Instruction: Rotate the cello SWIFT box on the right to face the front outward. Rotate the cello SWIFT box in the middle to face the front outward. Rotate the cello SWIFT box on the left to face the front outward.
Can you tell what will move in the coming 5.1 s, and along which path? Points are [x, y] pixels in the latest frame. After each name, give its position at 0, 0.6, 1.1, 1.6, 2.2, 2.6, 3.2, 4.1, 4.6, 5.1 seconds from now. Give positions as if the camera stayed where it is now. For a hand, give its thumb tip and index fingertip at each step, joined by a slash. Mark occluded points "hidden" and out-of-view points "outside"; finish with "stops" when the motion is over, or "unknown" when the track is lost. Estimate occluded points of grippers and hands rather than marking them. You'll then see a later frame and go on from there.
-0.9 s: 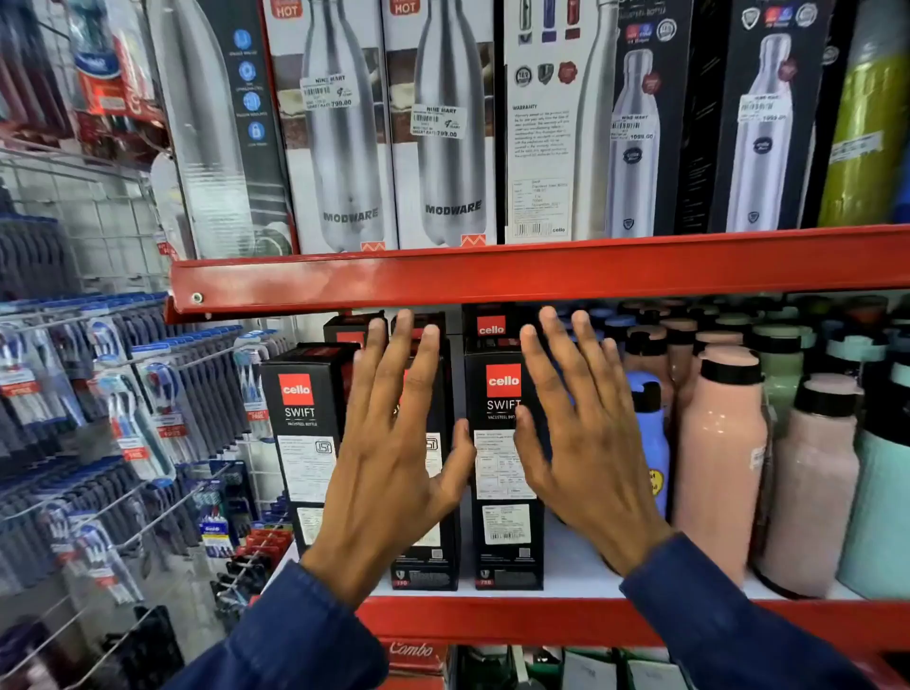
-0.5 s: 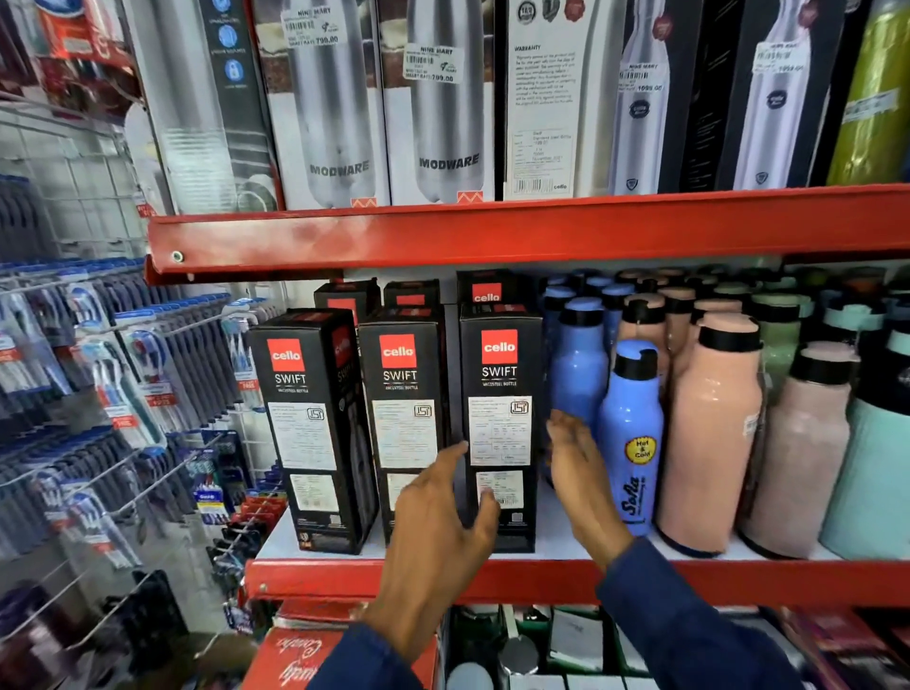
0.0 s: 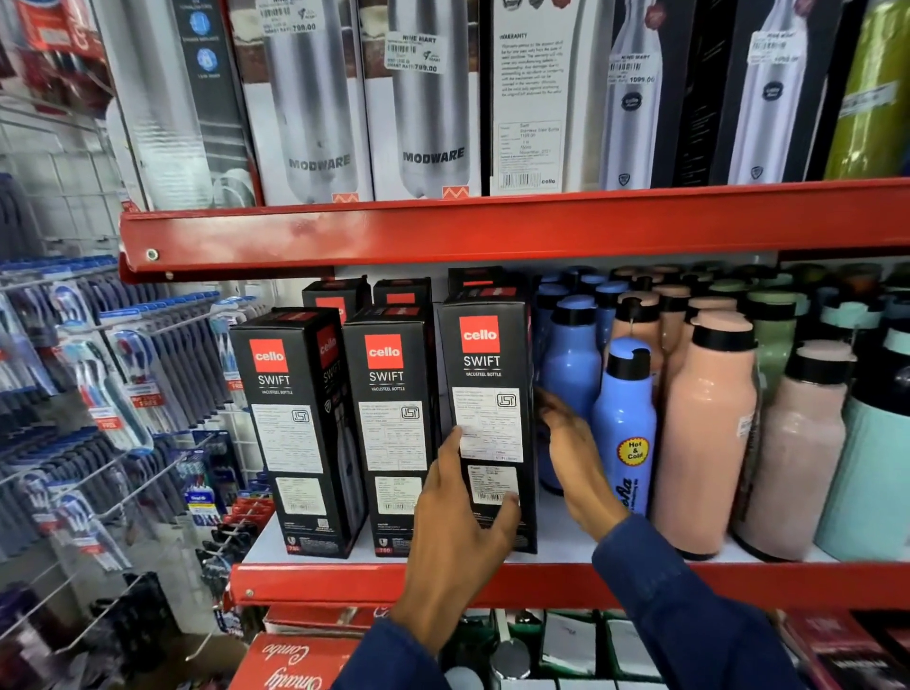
black cello SWIFT bottle box: [489, 423] [508, 410] [498, 432] [493, 428] stops
black cello SWIFT bottle box: [395, 432] [395, 432] [395, 432] [395, 432] [395, 432] [395, 432] [354, 431] [382, 423] [394, 435] [390, 434]
left hand: [516, 494]/[465, 422] [501, 450]/[467, 390] [478, 456]/[459, 402] [462, 469]/[456, 415] [388, 478]/[376, 459] [384, 464]/[371, 447] [361, 495]/[323, 428] [367, 458]/[359, 414] [370, 481]/[361, 429] [269, 470]/[254, 452]
right hand: [542, 412]/[522, 388] [536, 453]/[545, 402] [519, 469]/[534, 421] [521, 466]/[536, 418] [464, 497]/[455, 455] [426, 491]/[436, 443] [448, 487]/[430, 453] [414, 463]/[424, 422] [419, 478]/[433, 437] [326, 521]/[320, 467]

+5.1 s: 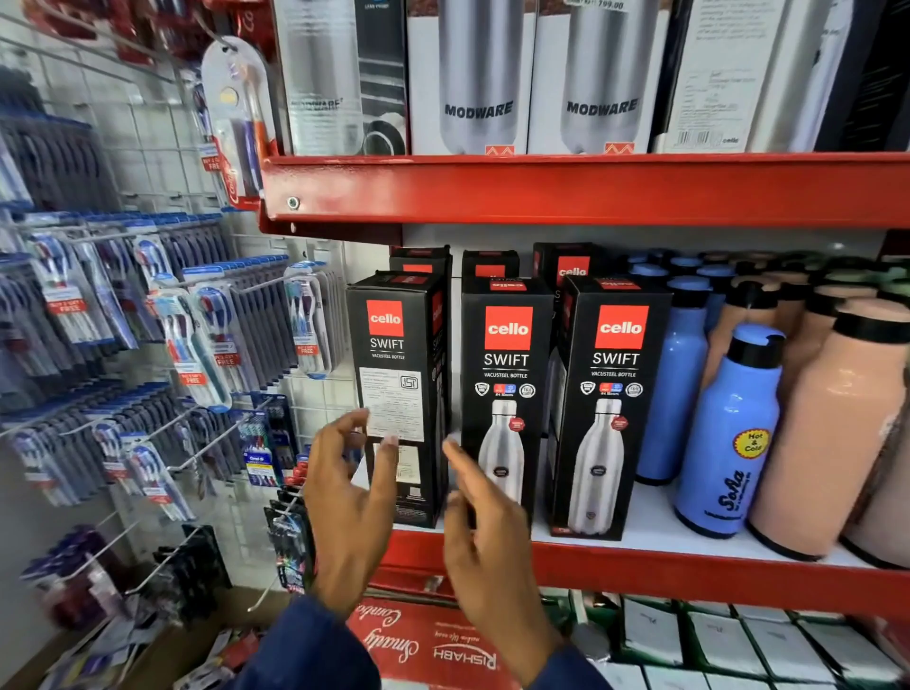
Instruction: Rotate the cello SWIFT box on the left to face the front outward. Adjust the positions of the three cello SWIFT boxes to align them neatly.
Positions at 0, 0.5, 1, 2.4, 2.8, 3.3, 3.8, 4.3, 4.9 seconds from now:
black cello SWIFT bottle box: [398, 400] [381, 389] [363, 386] [388, 400] [381, 401] stops
left hand: [389, 433]/[371, 415] [379, 448]/[362, 397] [339, 442]/[345, 391] [366, 481]/[367, 462] [364, 489]/[364, 479] [340, 494]/[341, 473] [483, 514]/[454, 467] [472, 521]/[456, 481] [463, 517]/[451, 481]
right hand: [451, 489]/[445, 435] [416, 480]/[416, 412] [383, 448]/[411, 401] [422, 504]/[422, 466] [421, 513]/[421, 471] [466, 523]/[467, 486] [534, 527]/[548, 485] [526, 536]/[534, 490] [565, 538]/[558, 499]

